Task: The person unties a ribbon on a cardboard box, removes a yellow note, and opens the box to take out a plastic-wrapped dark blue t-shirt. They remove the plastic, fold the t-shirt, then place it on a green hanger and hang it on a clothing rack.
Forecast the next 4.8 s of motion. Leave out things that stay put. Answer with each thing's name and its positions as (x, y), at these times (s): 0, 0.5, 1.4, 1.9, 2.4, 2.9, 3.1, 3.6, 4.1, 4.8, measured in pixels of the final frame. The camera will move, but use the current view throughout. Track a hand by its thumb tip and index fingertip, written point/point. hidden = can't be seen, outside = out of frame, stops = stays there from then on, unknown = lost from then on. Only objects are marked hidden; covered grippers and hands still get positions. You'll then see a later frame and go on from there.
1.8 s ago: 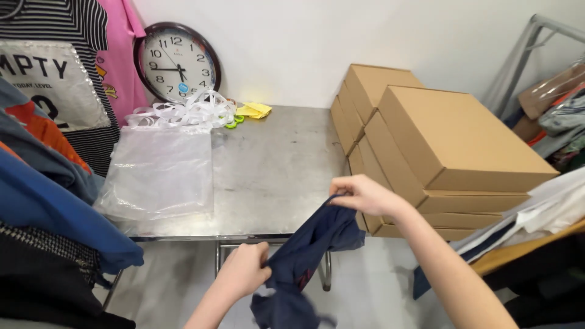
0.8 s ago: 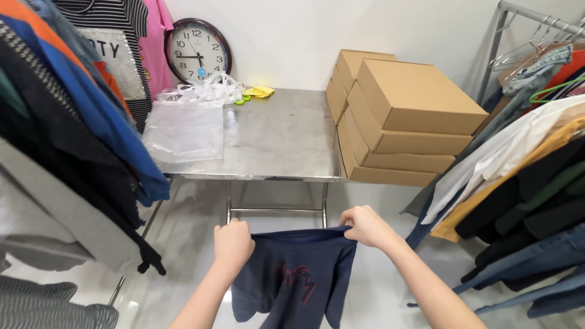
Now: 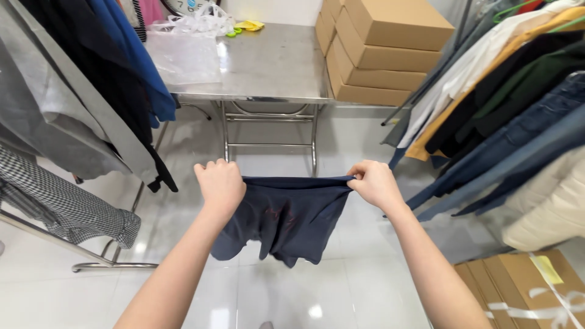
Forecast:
dark blue t-shirt with red logo: (282, 218) (322, 297) outside outside outside (539, 284) (521, 251) (503, 169) (468, 112) (486, 73)
left hand: (228, 177)/(231, 176) (255, 248)/(257, 249) (324, 306)/(325, 310) (430, 322)/(419, 322) (506, 313)/(494, 317) (480, 239)/(474, 245) (467, 213)/(461, 218) (449, 148)/(444, 153) (428, 94)/(423, 99) (452, 69)/(447, 68)
right hand: (353, 184)/(348, 178) (395, 248)/(388, 240) outside outside outside outside outside/(575, 203) (548, 134)/(543, 132) (518, 89)/(515, 85) (533, 54)/(532, 51)

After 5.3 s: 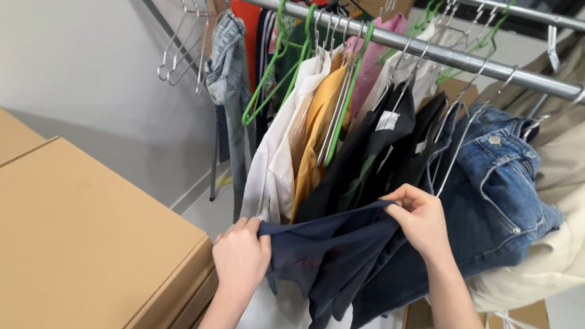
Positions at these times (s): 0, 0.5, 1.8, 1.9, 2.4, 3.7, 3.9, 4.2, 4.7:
dark blue t-shirt with red logo: (327, 256) (304, 266) (254, 287) (254, 293) (257, 297) outside outside outside outside
green plastic hanger: (272, 78) (272, 78) (270, 78) (268, 88) (368, 198) outside outside outside outside
left hand: (260, 239)/(257, 242) (272, 223)/(270, 228) (256, 223)/(256, 232) (258, 223)/(257, 233) (267, 226)/(266, 233) (313, 280)/(318, 285) (307, 279)/(312, 285) (315, 284)/(318, 296) (366, 300)/(362, 313)
right hand: (384, 207)/(382, 206) (338, 214)/(338, 214) (267, 72)/(259, 69) (267, 82)/(263, 79) (414, 251)/(394, 236) outside outside outside outside

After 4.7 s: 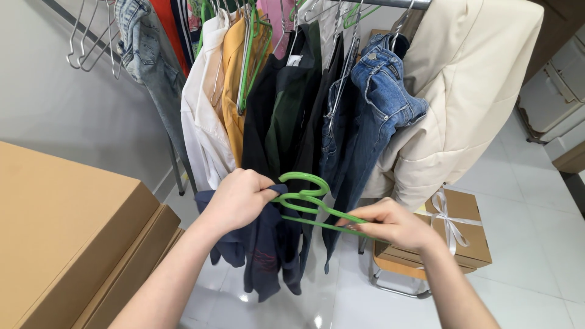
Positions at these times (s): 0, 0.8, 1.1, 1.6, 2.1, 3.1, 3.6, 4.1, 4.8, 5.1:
dark blue t-shirt with red logo: (256, 245) (263, 240) (263, 248) (262, 255) (254, 255) (281, 256) (295, 261) (298, 259) (327, 243) (324, 237)
green plastic hanger: (300, 208) (305, 210) (304, 213) (292, 211) (254, 208) (272, 211) (291, 218) (304, 217) (373, 195) (382, 194)
left hand: (271, 189)/(272, 200) (291, 183)/(276, 211) (297, 209)/(287, 213) (279, 197)/(261, 212) (243, 206)/(225, 213) (265, 212)/(253, 222) (283, 215)/(275, 221) (300, 210)/(286, 219) (241, 220)/(227, 202) (227, 203)/(221, 212)
right hand: (356, 227)/(343, 228) (347, 235)/(336, 232) (346, 235)/(337, 234) (329, 215)/(321, 200) (358, 222)/(357, 226) (353, 207)/(351, 217) (327, 229)/(335, 244) (352, 222)/(357, 227) (415, 211)/(420, 222) (423, 212)/(431, 224)

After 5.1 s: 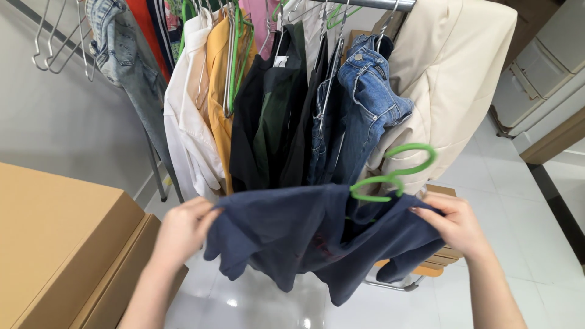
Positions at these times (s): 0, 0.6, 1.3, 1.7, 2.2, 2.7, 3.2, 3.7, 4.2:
dark blue t-shirt with red logo: (320, 239) (315, 241) (321, 252) (302, 250) (293, 254) (278, 265) (270, 269) (259, 258) (277, 216)
green plastic hanger: (375, 194) (390, 197) (361, 207) (326, 200) (303, 209) (311, 219) (308, 242) (312, 232) (318, 203)
bunch of white, yellow and dark shirts on hangers: (229, 114) (229, 114) (229, 114) (229, 114) (229, 114) (229, 114) (229, 114) (229, 114) (216, 115)
left hand: (219, 210)/(213, 219) (189, 204)/(195, 205) (272, 220)/(265, 221) (237, 218)/(232, 223) (214, 231)/(210, 238) (219, 233)/(208, 242) (220, 235)/(213, 244) (239, 214)/(243, 213) (271, 104)/(243, 98)
right hand: (415, 209)/(423, 221) (429, 214)/(443, 229) (409, 220)/(407, 222) (408, 228)/(403, 230) (420, 231)/(423, 245) (381, 235)/(366, 213) (325, 253)/(348, 258) (329, 247)/(342, 269) (327, 227)/(335, 250)

